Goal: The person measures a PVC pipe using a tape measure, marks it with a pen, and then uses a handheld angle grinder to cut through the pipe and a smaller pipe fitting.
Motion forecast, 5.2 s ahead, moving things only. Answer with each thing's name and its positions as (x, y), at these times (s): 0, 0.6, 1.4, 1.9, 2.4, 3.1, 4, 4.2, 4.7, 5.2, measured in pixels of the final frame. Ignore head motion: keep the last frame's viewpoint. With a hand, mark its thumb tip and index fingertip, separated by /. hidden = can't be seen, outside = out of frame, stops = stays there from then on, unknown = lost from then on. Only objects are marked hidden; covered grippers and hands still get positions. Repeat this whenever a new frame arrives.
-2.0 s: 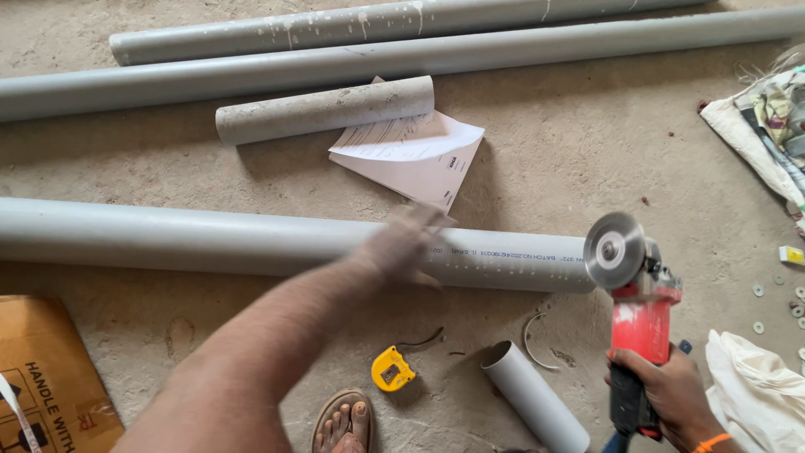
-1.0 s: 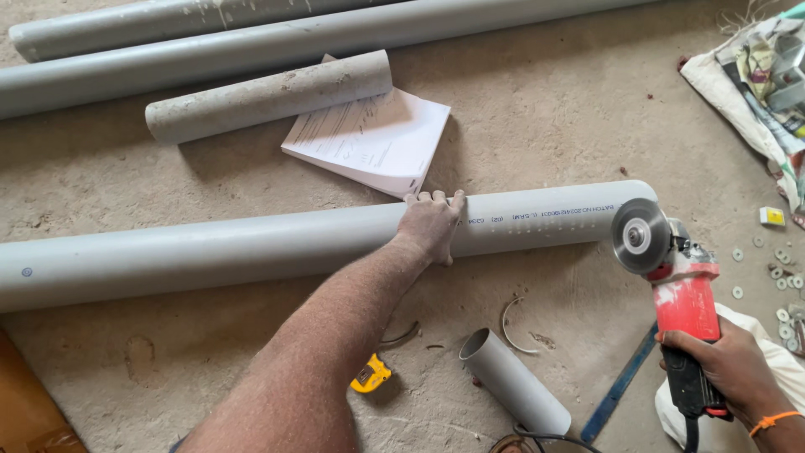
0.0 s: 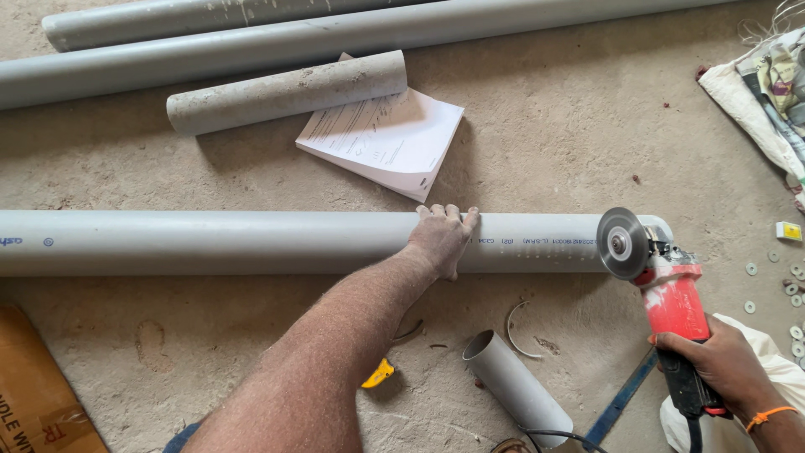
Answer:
red angle grinder: (674, 306) (671, 304) (660, 291) (650, 279) (653, 285) (653, 333) (633, 340) (627, 340) (620, 336) (608, 326)
long grey PVC pipe: (333, 242) (335, 241) (332, 242) (333, 240) (332, 239) (329, 237) (328, 236) (326, 234) (328, 228) (328, 220)
left hand: (450, 281)/(470, 209) (450, 279)/(469, 208) (447, 280)/(469, 209) (448, 280)/(469, 208) (448, 280)/(468, 208) (448, 283)/(468, 209) (446, 280)/(465, 205) (447, 278)/(458, 210) (442, 268)/(450, 209) (437, 256)/(442, 203)
right hand: (658, 338)/(671, 338) (655, 335)/(671, 335) (644, 322)/(657, 322) (634, 307)/(643, 309) (639, 315)/(647, 316) (636, 363)/(650, 362) (617, 370)/(627, 366) (610, 367)/(621, 365) (601, 362)/(612, 363) (589, 351)/(597, 353)

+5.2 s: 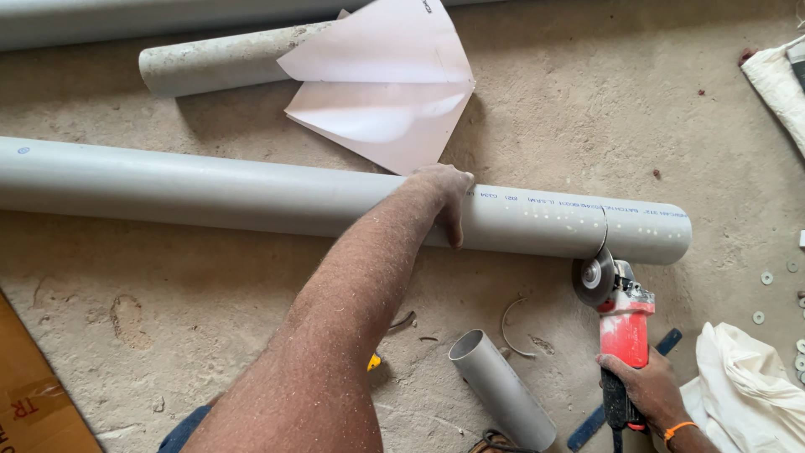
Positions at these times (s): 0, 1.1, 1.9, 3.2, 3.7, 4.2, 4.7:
red angle grinder: (624, 333) (661, 359) (674, 359) (687, 347) (677, 350) (679, 357) (688, 349)
long grey PVC pipe: (340, 204) (345, 235) (344, 249) stops
left hand: (453, 249)/(461, 192) (490, 285)/(488, 210) (475, 298)/(492, 221) (475, 306)/(499, 233) (486, 303)/(486, 231) (474, 290)/(492, 214) (470, 297)/(500, 227)
right hand: (602, 358)/(609, 360) (643, 389)/(658, 385) (654, 387)/(669, 384) (664, 375)/(675, 371) (656, 377)/(672, 375) (657, 387)/(674, 384) (666, 376)/(681, 374)

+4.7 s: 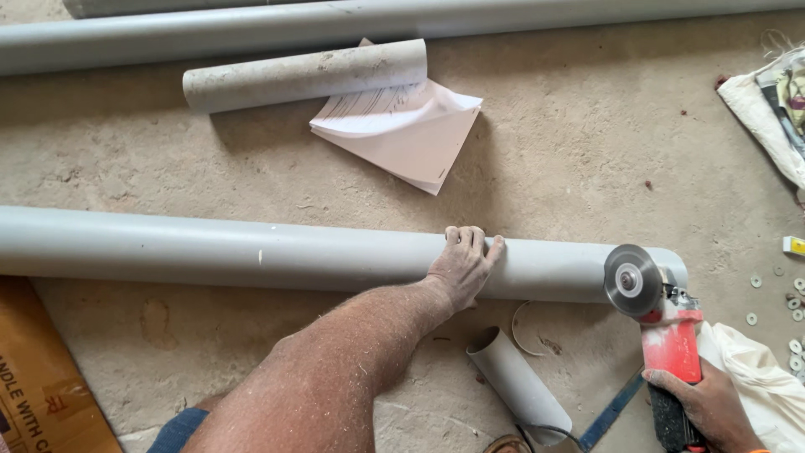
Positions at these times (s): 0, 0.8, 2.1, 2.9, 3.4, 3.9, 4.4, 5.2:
red angle grinder: (670, 346) (669, 324) (802, 416) outside outside outside outside (644, 403)
long grey PVC pipe: (345, 259) (348, 259) (345, 246) (361, 237) stops
short wide grey PVC pipe piece: hidden hidden (655, 374) (626, 375) (517, 339) (537, 323) (559, 305) (548, 312)
left hand: (469, 301)/(496, 235) (476, 292)/(505, 237) (508, 276)/(543, 223) (632, 352)/(633, 347) (566, 386)/(573, 298) (524, 345)/(531, 297) (532, 340)/(567, 267) (530, 351)/(565, 283)
right hand: (651, 372)/(664, 370) (647, 350)/(659, 352) (764, 432)/(757, 436) outside outside outside outside (616, 432)/(660, 431)

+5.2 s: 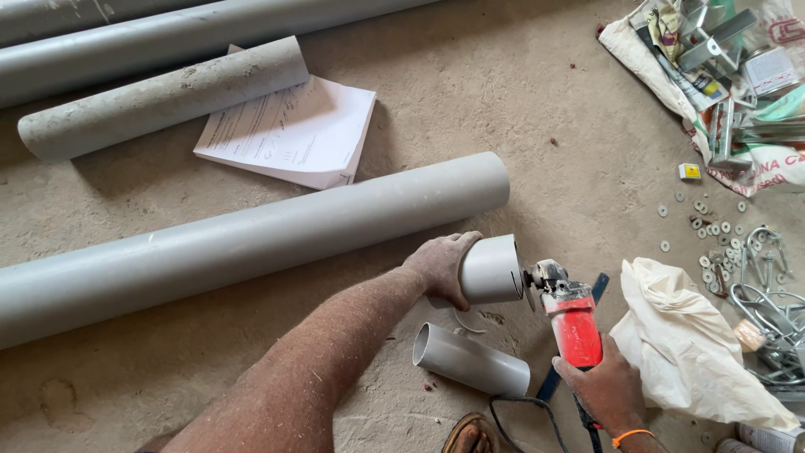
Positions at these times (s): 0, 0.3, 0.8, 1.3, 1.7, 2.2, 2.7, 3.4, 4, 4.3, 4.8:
red angle grinder: (574, 327) (567, 323) (565, 318) (566, 321) (564, 320) (562, 318) (558, 299) (563, 321) stops
short wide grey PVC pipe piece: (478, 271) (479, 271) (479, 271) (480, 272) (478, 272) (476, 271) (477, 300) (478, 277) stops
left hand: (462, 310)/(481, 238) (464, 311)/(479, 238) (464, 311)/(476, 237) (465, 314)/(473, 237) (463, 313)/(473, 237) (461, 313)/(472, 238) (456, 337)/(480, 261) (465, 320)/(472, 245) stops
right hand: (556, 360)/(591, 348) (550, 355)/(583, 341) (545, 350)/(580, 330) (545, 350)/(579, 328) (544, 349)/(579, 327) (542, 346)/(575, 325) (539, 330)/(570, 315) (543, 348)/(575, 324) (545, 346)/(580, 320) (546, 345)/(580, 319) (551, 344)/(582, 320)

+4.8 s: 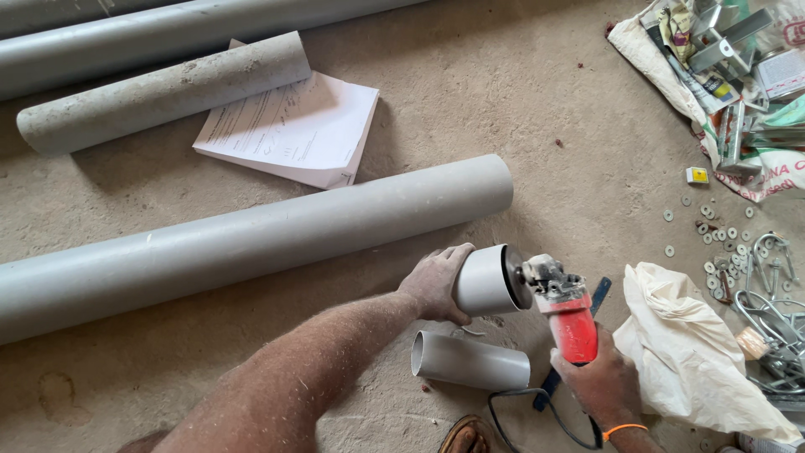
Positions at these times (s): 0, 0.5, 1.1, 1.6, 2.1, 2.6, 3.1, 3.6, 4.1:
red angle grinder: (571, 325) (583, 324) (589, 333) (584, 312) (599, 365) (616, 356) (587, 331) (591, 341) (583, 330)
short wide grey PVC pipe piece: (481, 281) (475, 279) (476, 278) (471, 275) (475, 274) (466, 287) (462, 295) (470, 279) (469, 273)
left hand: (465, 325)/(474, 250) (464, 324)/(471, 246) (463, 323)/(472, 248) (460, 321)/(466, 245) (465, 321)/(466, 240) (463, 302)/(459, 246) (441, 321)/(448, 255) (459, 283)/(450, 246) (444, 287)/(457, 240)
right hand: (555, 351)/(587, 327) (562, 354)/(594, 338) (576, 363)/(607, 336) (572, 347)/(603, 323) (584, 398)/(616, 366) (598, 389)/(637, 361) (583, 366)/(617, 332) (581, 376)/(616, 342) (572, 363)/(607, 330)

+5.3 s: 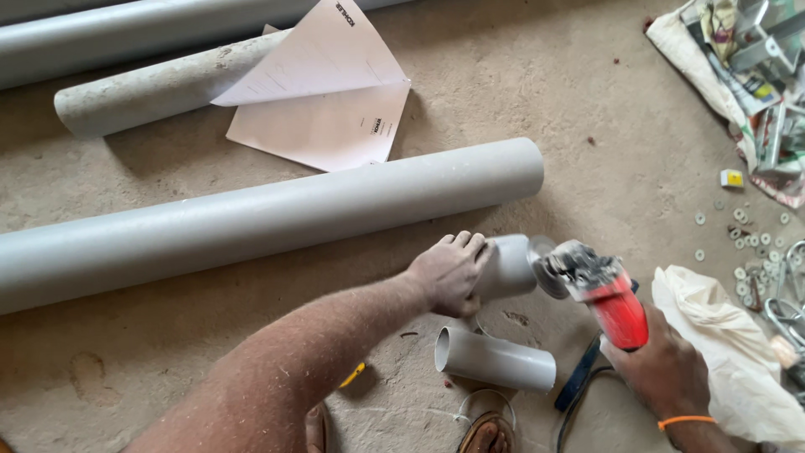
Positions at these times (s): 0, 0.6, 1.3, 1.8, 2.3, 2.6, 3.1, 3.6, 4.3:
red angle grinder: (614, 308) (622, 334) (626, 337) (619, 337) (620, 330) (619, 351) (610, 337) (619, 314) (615, 307)
left hand: (475, 308)/(484, 241) (465, 314)/(466, 245) (473, 306)/(471, 234) (457, 302)/(476, 231) (465, 312)/(468, 241) (469, 303)/(478, 234) (453, 302)/(478, 233) (462, 311)/(484, 240) (457, 300)/(482, 230)
right hand: (608, 345)/(647, 309) (606, 366)/(648, 325) (612, 368)/(653, 326) (613, 371)/(651, 330) (614, 365)/(649, 324) (611, 382)/(640, 347) (609, 371)/(645, 331) (621, 353)/(655, 315) (614, 344)/(648, 303)

